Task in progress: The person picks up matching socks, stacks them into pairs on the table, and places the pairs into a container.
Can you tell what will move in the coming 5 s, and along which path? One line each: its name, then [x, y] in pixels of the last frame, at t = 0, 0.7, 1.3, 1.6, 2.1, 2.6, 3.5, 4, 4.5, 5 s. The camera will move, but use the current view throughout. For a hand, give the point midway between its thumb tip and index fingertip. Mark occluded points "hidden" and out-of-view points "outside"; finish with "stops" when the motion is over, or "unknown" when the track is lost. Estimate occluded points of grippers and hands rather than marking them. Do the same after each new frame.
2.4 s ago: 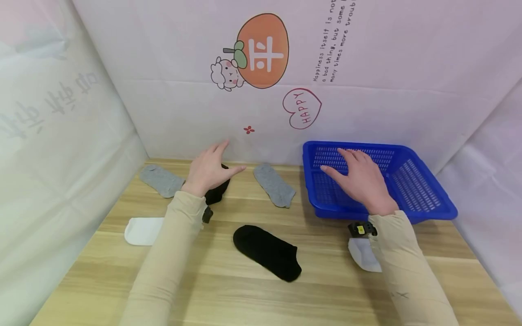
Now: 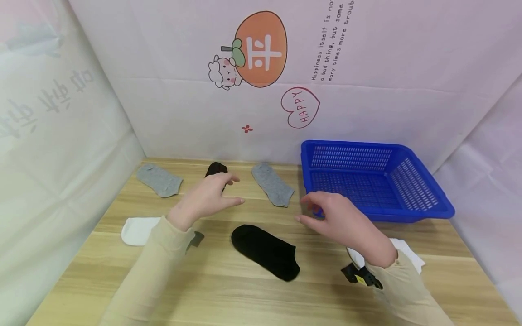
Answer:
black ankle sock: [266, 252] [266, 252] [266, 252] [267, 251] [266, 251] [268, 247] [273, 236] [274, 227] [272, 227] [266, 231]
left hand: [246, 191] [253, 209] [255, 231] [252, 234] [249, 236] [250, 235] [260, 224] [261, 215] [256, 217] [246, 221]
right hand: [303, 213] [299, 232] [301, 251] [300, 259] [297, 256] [293, 248] [297, 236] [300, 222] [303, 219] [301, 225]

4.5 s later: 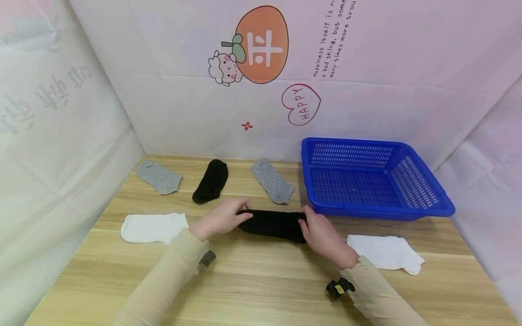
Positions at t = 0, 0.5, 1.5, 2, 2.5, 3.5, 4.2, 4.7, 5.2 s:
black ankle sock: [272, 225] [266, 228] [265, 236] [265, 235] [265, 235] [259, 235] stops
left hand: [256, 214] [246, 219] [245, 231] [242, 230] [242, 231] [242, 214] [235, 200] [230, 194] [226, 182]
right hand: [304, 217] [301, 223] [294, 235] [297, 238] [297, 238] [290, 226] [282, 225] [275, 219] [269, 212]

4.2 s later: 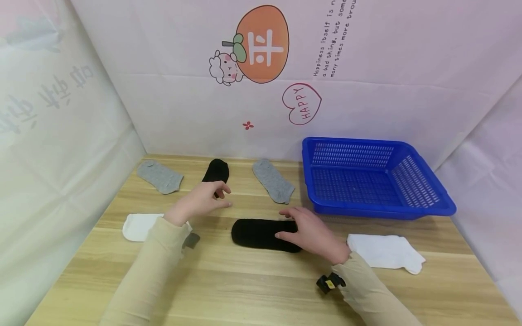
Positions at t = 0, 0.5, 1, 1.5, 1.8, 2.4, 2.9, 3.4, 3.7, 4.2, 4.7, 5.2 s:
left hand: [236, 199] [231, 193] [227, 182] [223, 176] [220, 170] [220, 161] [220, 154] [219, 154] [217, 156] [216, 160] [214, 163] [218, 166]
right hand: [283, 224] [275, 218] [269, 211] [263, 209] [260, 208] [254, 204] [243, 200] [236, 195] [231, 194] [224, 195] stops

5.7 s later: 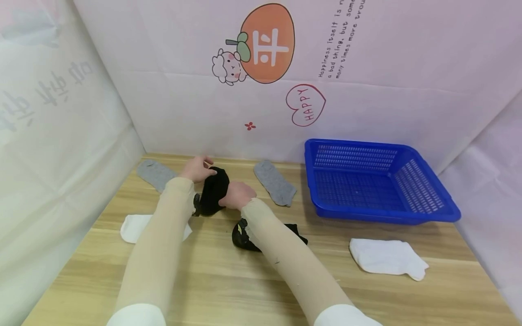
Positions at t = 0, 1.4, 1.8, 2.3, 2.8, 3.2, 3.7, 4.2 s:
black ankle sock: [213, 191] [211, 195] [212, 197] [211, 187] [221, 177] [226, 171] [231, 162] [238, 160]
left hand: [220, 168] [217, 171] [218, 179] [212, 162] [211, 154] [214, 149] [213, 147] [211, 146]
right hand: [229, 201] [229, 201] [230, 202] [232, 198] [241, 186] [251, 176] [257, 159] [269, 156]

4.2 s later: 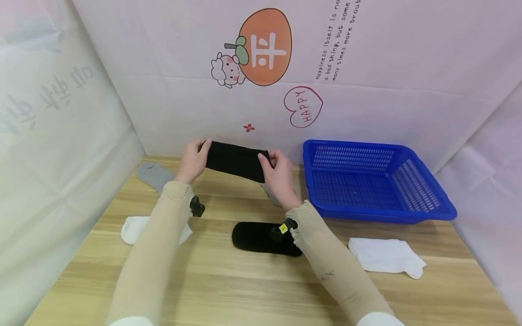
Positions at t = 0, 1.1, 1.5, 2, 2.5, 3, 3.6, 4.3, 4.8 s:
black ankle sock: [237, 161] [249, 157] [257, 157] [257, 155] [256, 157] [261, 168] [264, 186] [266, 204] [265, 222]
left hand: [211, 147] [223, 136] [238, 139] [232, 134] [232, 133] [233, 146] [244, 166] [245, 192] [245, 210]
right hand: [268, 157] [283, 159] [289, 154] [293, 155] [293, 157] [298, 163] [297, 177] [296, 196] [295, 218]

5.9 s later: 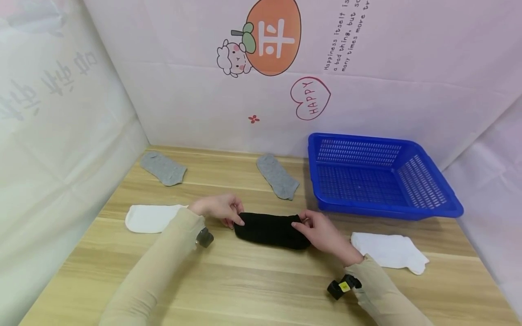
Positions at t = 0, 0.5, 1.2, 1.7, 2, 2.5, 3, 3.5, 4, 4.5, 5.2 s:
black ankle sock: [271, 229] [270, 230] [271, 230] [271, 230] [272, 227] [269, 226] [269, 227] [270, 221] [272, 216] [270, 206] [267, 200]
left hand: [247, 220] [245, 221] [247, 219] [248, 227] [248, 224] [248, 219] [252, 220] [249, 217] [256, 209] [255, 189] [251, 181]
right hand: [301, 224] [301, 224] [302, 222] [296, 228] [298, 225] [299, 220] [297, 222] [300, 217] [300, 216] [298, 209] [295, 206]

